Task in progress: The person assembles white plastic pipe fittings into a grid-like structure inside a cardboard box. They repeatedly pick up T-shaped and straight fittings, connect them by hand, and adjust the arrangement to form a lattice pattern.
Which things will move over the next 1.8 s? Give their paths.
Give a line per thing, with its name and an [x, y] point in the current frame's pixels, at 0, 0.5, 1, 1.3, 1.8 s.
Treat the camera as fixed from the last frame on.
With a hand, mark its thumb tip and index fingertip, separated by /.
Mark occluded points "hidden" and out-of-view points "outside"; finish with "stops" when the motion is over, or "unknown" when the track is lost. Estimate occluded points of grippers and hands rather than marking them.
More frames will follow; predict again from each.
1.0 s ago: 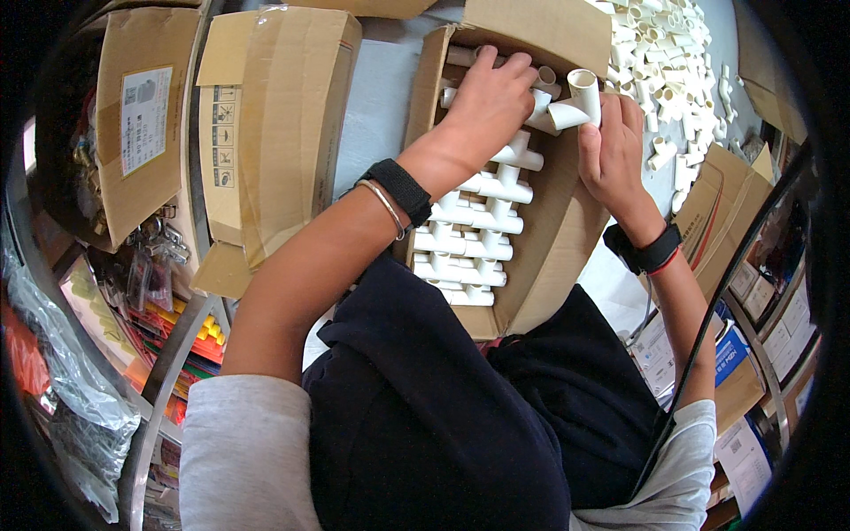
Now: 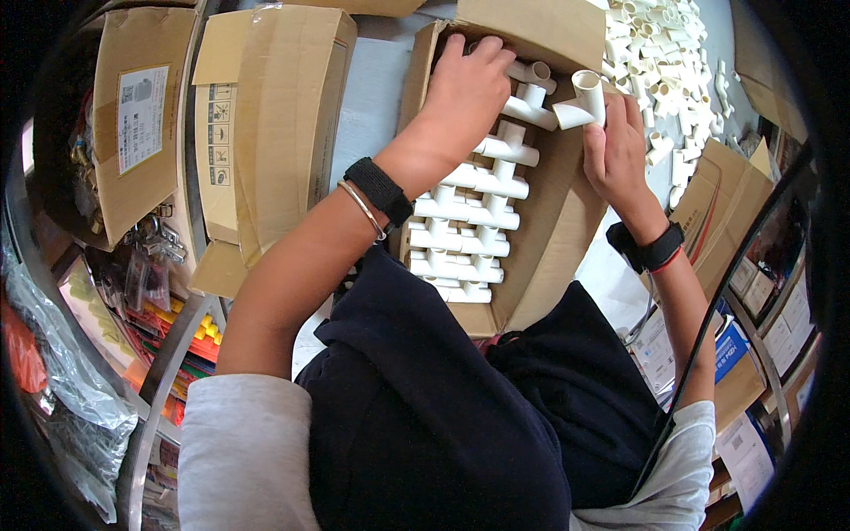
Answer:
white plastic T-shaped pipe fitting: [586, 104] [580, 102] [577, 101] [580, 100] [585, 83]
right hand: [586, 124]/[587, 99] [582, 120]/[582, 97] [580, 120]/[582, 96] [580, 119]/[584, 95] [584, 97]/[593, 74]

